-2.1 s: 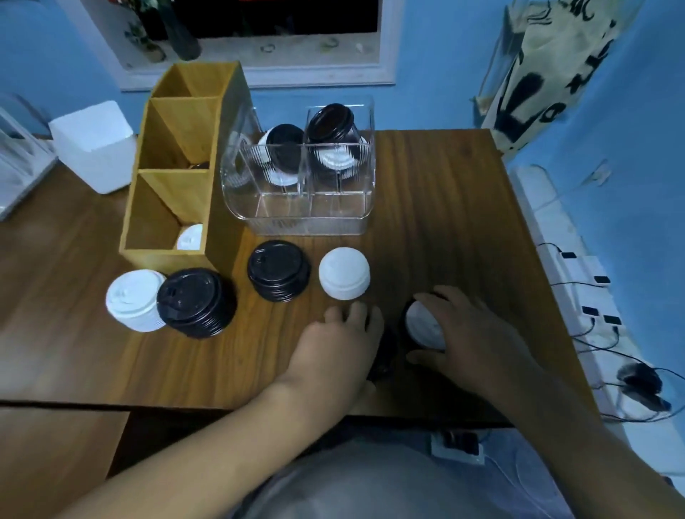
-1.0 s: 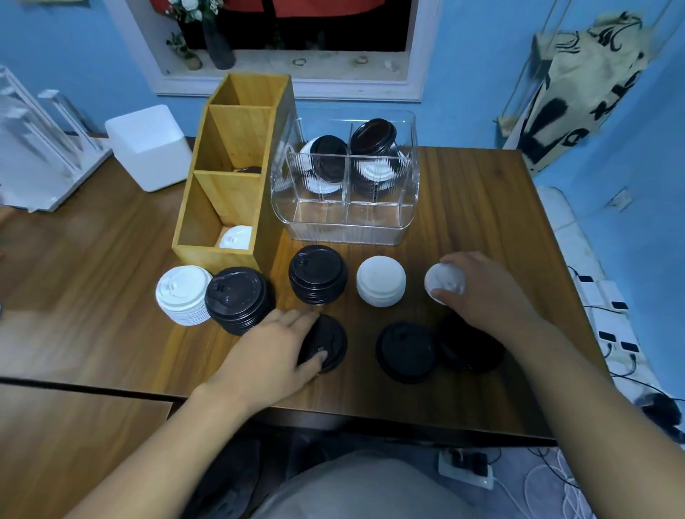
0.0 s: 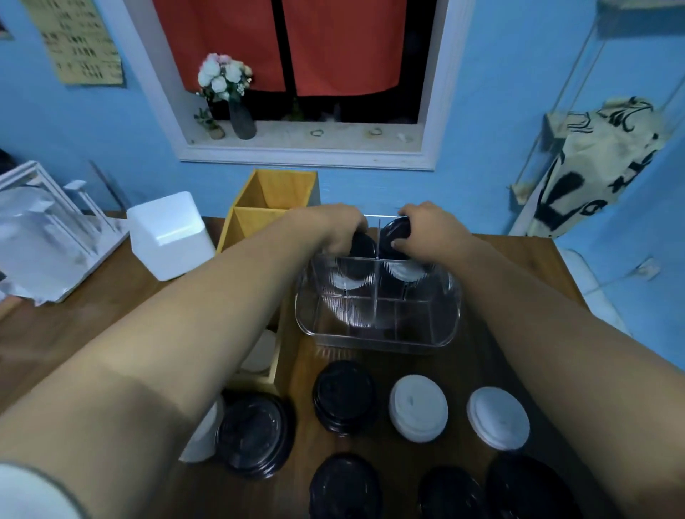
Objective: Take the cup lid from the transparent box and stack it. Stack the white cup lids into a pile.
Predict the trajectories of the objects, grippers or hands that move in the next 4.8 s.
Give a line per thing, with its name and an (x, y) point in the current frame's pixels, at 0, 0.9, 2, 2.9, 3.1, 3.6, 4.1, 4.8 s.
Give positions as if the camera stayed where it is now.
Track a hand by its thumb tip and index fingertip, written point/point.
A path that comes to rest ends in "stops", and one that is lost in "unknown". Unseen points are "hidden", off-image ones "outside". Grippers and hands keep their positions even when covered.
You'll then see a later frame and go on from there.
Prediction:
short stack of white lids: (418, 408) (418, 408) (418, 408) (418, 408) (420, 403) (435, 396) (424, 407) (183, 435)
black cup lid: (359, 254) (361, 241) outside (336, 508) (337, 508) (346, 497) (339, 497) (339, 497)
black cup lid: (396, 237) (398, 227) outside outside stops
left hand: (340, 249)/(357, 239) (347, 263)/(350, 233) outside/(262, 511) outside/(315, 461) outside/(316, 461) outside/(326, 452) outside/(292, 488) (210, 471)/(173, 403)
right hand: (393, 247)/(403, 224) (404, 248)/(403, 215) outside (434, 455)/(408, 390) (425, 431)/(405, 374) (435, 434)/(440, 367) (415, 451)/(425, 377) (177, 489)/(163, 401)

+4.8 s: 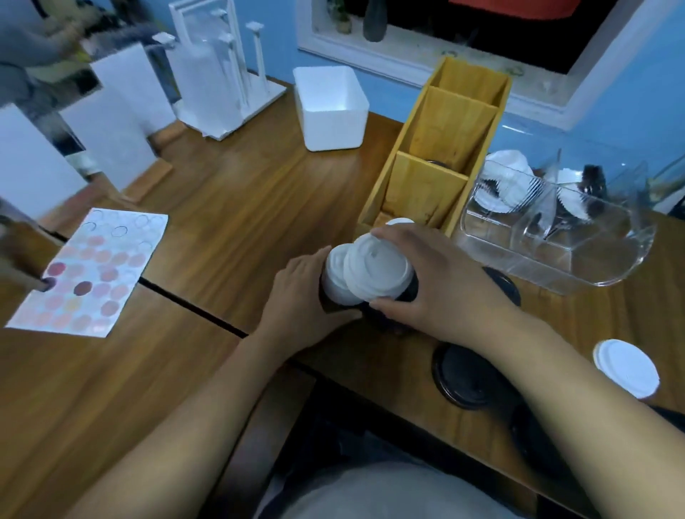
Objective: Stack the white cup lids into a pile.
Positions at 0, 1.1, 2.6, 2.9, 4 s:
tall stack of white lids: (338, 276) (338, 283) (360, 278) (354, 277) (353, 282)
short stack of white lids: (378, 268) (345, 271) (358, 268) (352, 268) hidden
white cup lid: (626, 367) (626, 367) (597, 352) (559, 315) (358, 267)
left hand: (361, 313)/(335, 250) (354, 305)/(340, 253) (373, 313)/(365, 255) (366, 311)/(346, 253) (367, 310)/(341, 259)
right hand: (372, 305)/(374, 232) (338, 279)/(345, 249) (602, 380)/(582, 320) (553, 338)/(554, 277) (381, 280)/(387, 243)

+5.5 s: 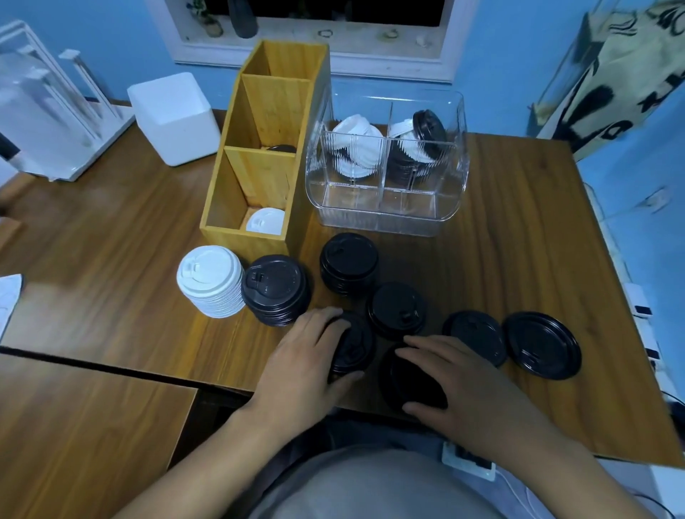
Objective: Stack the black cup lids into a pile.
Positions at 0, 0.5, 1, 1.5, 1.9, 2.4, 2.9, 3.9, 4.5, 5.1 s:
black cup lid: (396, 310) (396, 310) (396, 310) (396, 310) (396, 310) (396, 310) (396, 310) (418, 304) (368, 341) (382, 343)
black cup lid: (351, 344) (348, 360) (345, 354) (338, 367) hidden hidden hidden hidden hidden hidden
black cup lid: (409, 380) (401, 363) (397, 368) (362, 365) (357, 364) (359, 364) (366, 366) (373, 344) hidden hidden
left hand: (361, 376)/(347, 325) (359, 397)/(353, 319) (357, 389)/(345, 317) (352, 403)/(348, 306) (354, 396)/(350, 316) (355, 395)/(349, 319) (365, 395)/(360, 327) (377, 374)/(362, 308) (376, 384)/(356, 304) (385, 379)/(368, 310)
right hand: (399, 407)/(390, 343) (389, 395)/(378, 322) (388, 404)/(377, 321) (369, 393)/(331, 331) (366, 386)/(326, 325) (369, 386)/(333, 322) (371, 386)/(343, 329) (418, 330)/(393, 272) (352, 375)/(360, 312) (420, 349)/(433, 294)

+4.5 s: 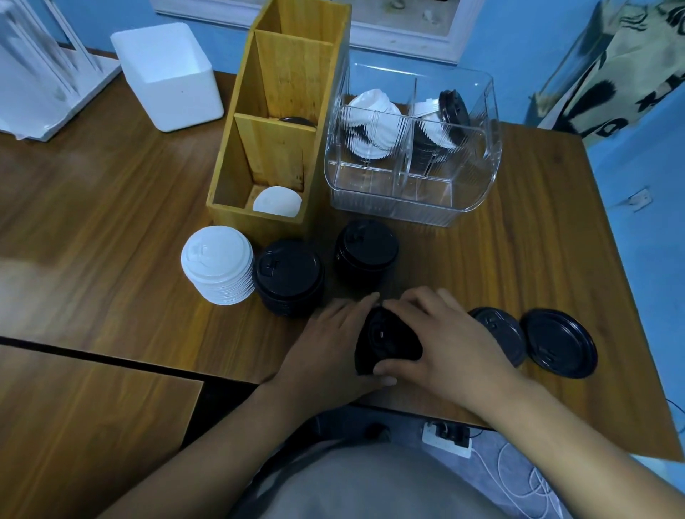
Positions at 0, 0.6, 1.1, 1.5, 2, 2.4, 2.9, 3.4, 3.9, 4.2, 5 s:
stack of black lids: (366, 251) (366, 251) (366, 251) (366, 251) (366, 251) (366, 251) (366, 251) (366, 251) (366, 251) (366, 251) (410, 280)
black cup lid: (499, 334) (499, 334) (460, 340) (428, 340) (456, 340) (499, 344) (502, 335) hidden hidden hidden hidden
glossy black cup lid: (559, 342) (559, 342) (559, 342) (559, 342) (559, 342) (583, 344) (544, 319) (502, 334) (482, 334) (477, 335) (511, 302)
left hand: (396, 380)/(374, 295) (405, 375)/(386, 302) (429, 376)/(409, 304) (423, 379)/(405, 286) (447, 378)/(433, 299) (482, 384)/(470, 304) (484, 372)/(468, 299) (478, 376)/(466, 295) (478, 374)/(460, 297) (477, 373)/(462, 297) (423, 306)/(394, 252)
right hand: (376, 371)/(381, 304) (448, 347)/(459, 289) (451, 367)/(438, 303) (421, 367)/(407, 311) (499, 360)/(507, 287) (566, 356)/(557, 350) (530, 326)/(526, 276) (495, 365)/(472, 298) (478, 362)/(463, 312) (473, 363)/(460, 300) (485, 338)/(491, 265)

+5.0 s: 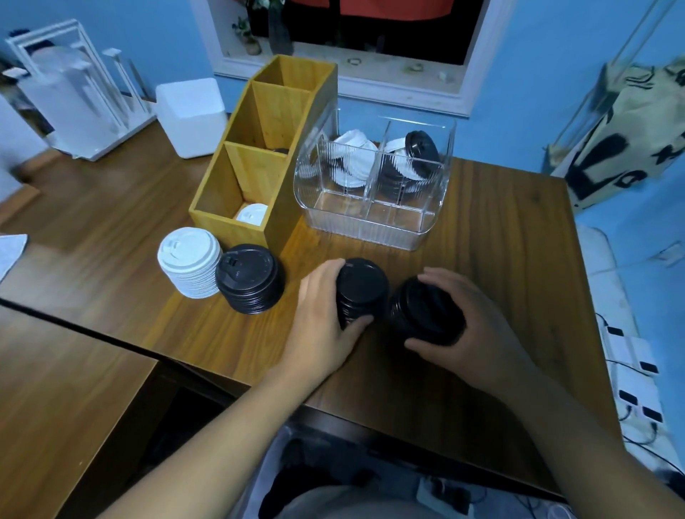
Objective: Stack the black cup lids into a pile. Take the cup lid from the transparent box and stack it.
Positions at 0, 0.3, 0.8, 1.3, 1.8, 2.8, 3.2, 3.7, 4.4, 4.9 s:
tall stack of white lids: (190, 262) (190, 262) (190, 262) (190, 262) (190, 262) (186, 260) (211, 266) (415, 274) (461, 252) (461, 252)
wide stack of black lids: (249, 278) (249, 278) (249, 278) (249, 278) (249, 278) (257, 275) (266, 281) (478, 295) (524, 273) (524, 273)
stack of black lids: (361, 292) (361, 312) (361, 316) (363, 315) (247, 264) (242, 257) (257, 264) (488, 281) (539, 257) (539, 257)
white cup lid: (187, 249) (187, 249) (187, 249) (187, 249) (187, 249) (183, 248) (209, 254) (421, 261) (474, 241) (474, 241)
glossy black cup lid: (430, 310) (392, 288) (373, 299) (368, 304) (255, 243) (238, 241) (256, 249) (496, 268) (557, 236) (557, 236)
black cup lid: (423, 153) (423, 153) (423, 153) (423, 153) (423, 153) (423, 153) (423, 153) (423, 153) (423, 153) (413, 139)
left hand: (366, 315)/(341, 262) (387, 339)/(348, 268) (387, 335)/(365, 280) (296, 337)/(275, 301) (256, 318)/(221, 270) (173, 290)/(149, 252) (208, 304)/(190, 236) (402, 307)/(405, 241) (409, 249)/(415, 205) (366, 138)/(369, 119)
right hand: (407, 345)/(418, 276) (375, 323)/(381, 256) (359, 311)/(362, 269) (360, 352)/(355, 276) (250, 294)/(245, 212) (226, 286)/(239, 229) (246, 308)/(255, 240) (457, 326)/(508, 258) (526, 247)/(553, 197) (407, 142)/(406, 128)

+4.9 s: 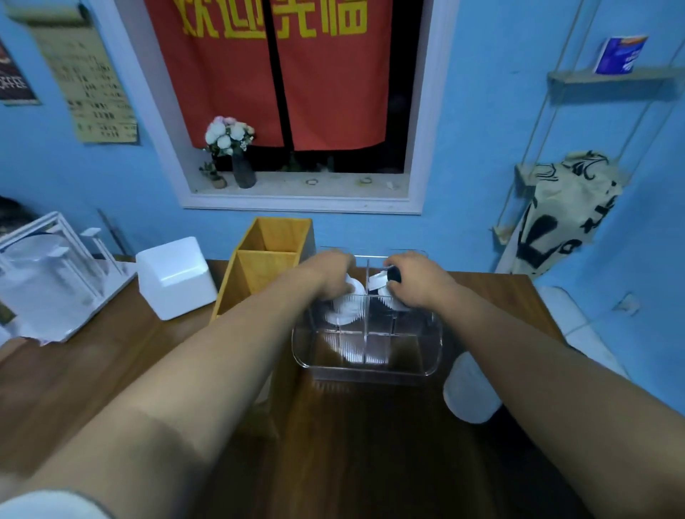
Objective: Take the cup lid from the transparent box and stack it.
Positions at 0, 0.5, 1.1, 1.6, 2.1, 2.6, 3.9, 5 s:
white cup lid: (350, 293) (351, 298) (352, 292) (344, 260) (347, 463) hidden (326, 474) (321, 483)
nested white cup lids: (380, 284) (376, 287) (380, 279) (403, 236) (394, 431) hidden (357, 417) (357, 417)
white cup lid: hidden hidden hidden (421, 261) (416, 469) (370, 490) (394, 509) (384, 495)
black cup lid: (394, 275) hidden hidden hidden hidden (402, 465) (416, 436) (416, 436)
left hand: (351, 282)/(350, 262) (351, 311)/(356, 286) (349, 294)/(349, 283) (355, 278)/(345, 244) (358, 492)/(352, 419) outside/(368, 444) (331, 496)/(331, 437) (348, 303)/(348, 282)
right hand: (391, 283)/(386, 267) (379, 302)/(384, 285) (411, 277)/(398, 277) (427, 243)/(424, 242) (422, 464)/(408, 424) outside/(374, 482) outside/(394, 505) (366, 295)/(382, 289)

